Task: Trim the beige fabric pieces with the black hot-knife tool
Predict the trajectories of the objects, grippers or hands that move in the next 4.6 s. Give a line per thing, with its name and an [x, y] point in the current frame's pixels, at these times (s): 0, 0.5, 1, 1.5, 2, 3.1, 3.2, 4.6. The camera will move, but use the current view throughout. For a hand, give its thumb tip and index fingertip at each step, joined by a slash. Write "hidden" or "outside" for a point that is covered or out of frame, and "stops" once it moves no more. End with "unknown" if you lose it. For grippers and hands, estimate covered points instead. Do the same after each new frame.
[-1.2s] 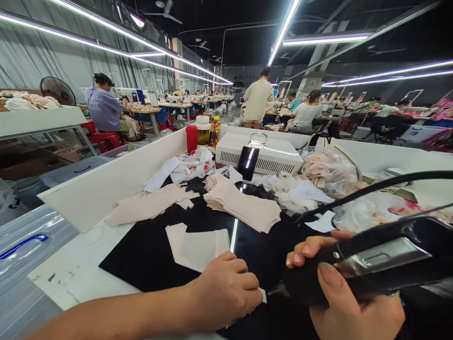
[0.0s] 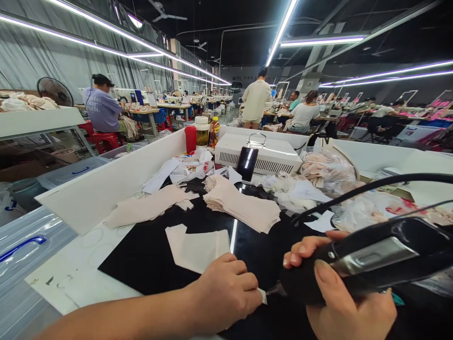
black hot-knife tool: [364, 262] [369, 274] [369, 275] [372, 275] [371, 270] [377, 283] [374, 282] [333, 252]
left hand: [256, 291]/[246, 300] [255, 292]/[247, 301] [248, 287]/[242, 289] [259, 299]/[253, 294] [263, 303]/[259, 300] [246, 291]/[245, 292] [247, 291]/[246, 292] [245, 288]/[241, 292]
right hand: [310, 250]/[327, 241] [309, 259]/[324, 247] [311, 263]/[326, 250] [316, 257]/[336, 247] [312, 262]/[329, 248] [317, 267]/[337, 253] [318, 268]/[339, 254] [284, 239]/[305, 232]

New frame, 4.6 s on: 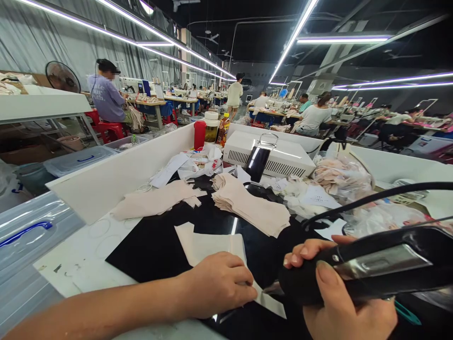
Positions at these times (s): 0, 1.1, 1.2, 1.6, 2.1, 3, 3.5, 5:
black hot-knife tool: [368, 269] [382, 283] [379, 282] [394, 292] [402, 300] [395, 249] [366, 243] [320, 232]
beige fabric piece: [218, 252] [217, 252] [217, 252] [217, 252] [216, 252] [233, 266] [216, 271] [210, 274]
left hand: [253, 292]/[248, 295] [255, 292]/[250, 295] [255, 292]/[249, 295] [255, 295]/[249, 296] [252, 293]/[250, 296] [224, 281]/[219, 286] [251, 284]/[276, 268] [246, 290]/[269, 270]
right hand: [310, 249]/[331, 243] [323, 268]/[338, 253] [317, 263]/[333, 251] [336, 271]/[356, 258] [338, 277]/[358, 263] [341, 236]/[354, 230] [323, 235]/[336, 228] [286, 228]/[301, 218]

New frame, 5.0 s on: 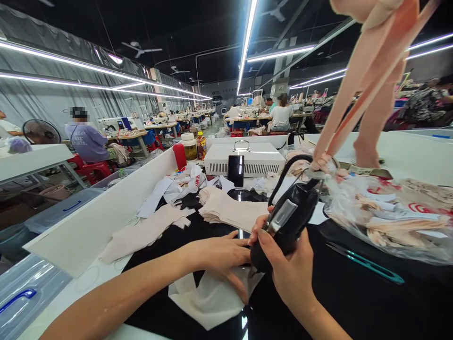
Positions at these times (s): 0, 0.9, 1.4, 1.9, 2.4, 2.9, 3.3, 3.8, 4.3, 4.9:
black hot-knife tool: [285, 223] [300, 224] [299, 226] [297, 231] [285, 231] [284, 230] [292, 231] [292, 236] [291, 236] [288, 236]
left hand: [249, 303]/[267, 274] [240, 297]/[249, 281] [242, 298]/[252, 282] [244, 298]/[257, 282] [241, 309]/[260, 279] [245, 304]/[263, 282] [246, 303]/[243, 290] [243, 302]/[245, 288] [241, 301]/[244, 286] [235, 298]/[239, 286]
right hand: [256, 227]/[270, 214] [267, 228]/[281, 218] [264, 232]/[279, 219] [262, 238]/[276, 224] [254, 236]/[264, 226] [253, 234]/[261, 229] [257, 237]/[269, 227] [257, 242]/[271, 225] stops

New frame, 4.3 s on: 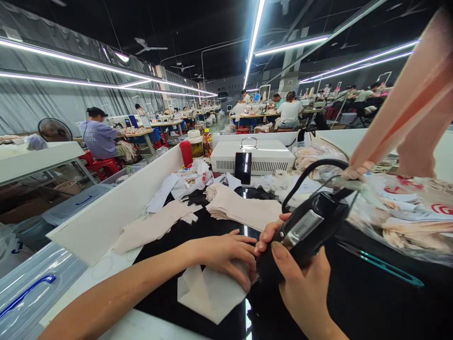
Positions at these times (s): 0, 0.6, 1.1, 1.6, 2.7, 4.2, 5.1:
black hot-knife tool: [304, 233] [301, 233] [298, 231] [299, 229] [325, 220] [284, 220] [279, 224]
beige fabric piece: [215, 291] [215, 292] [214, 293] [214, 293] [237, 291] [227, 296] [227, 297]
left hand: [249, 295]/[252, 281] [244, 292]/[248, 280] [244, 288]/[245, 287] [244, 291]/[245, 286] [240, 312]/[241, 315] [236, 278]/[240, 278] [236, 280]/[242, 280]
right hand: [270, 239]/[283, 223] [267, 237]/[280, 222] [264, 235]/[276, 222] [264, 236]/[273, 221] [273, 228]/[296, 220] [261, 213]/[278, 205] [252, 221]/[271, 208]

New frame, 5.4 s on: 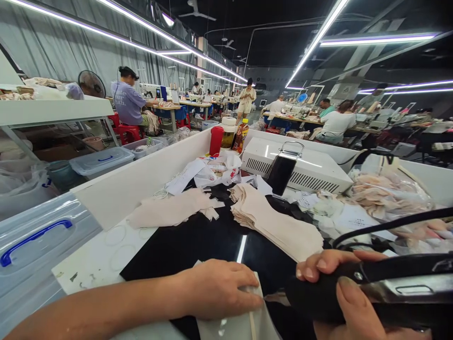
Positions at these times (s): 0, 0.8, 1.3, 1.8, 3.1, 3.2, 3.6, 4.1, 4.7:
black hot-knife tool: [377, 291] [407, 310] [403, 310] [400, 309] outside outside outside outside outside
beige fabric piece: [237, 315] [242, 323] [242, 325] [242, 325] [239, 305] [238, 305] stops
left hand: [252, 304]/[257, 303] [264, 331]/[261, 319] [258, 331]/[253, 322] [256, 329]/[253, 323] outside outside outside stops
right hand: [323, 268]/[356, 262] [339, 276]/[371, 268] [333, 279]/[361, 269] [331, 279]/[358, 273] outside unknown

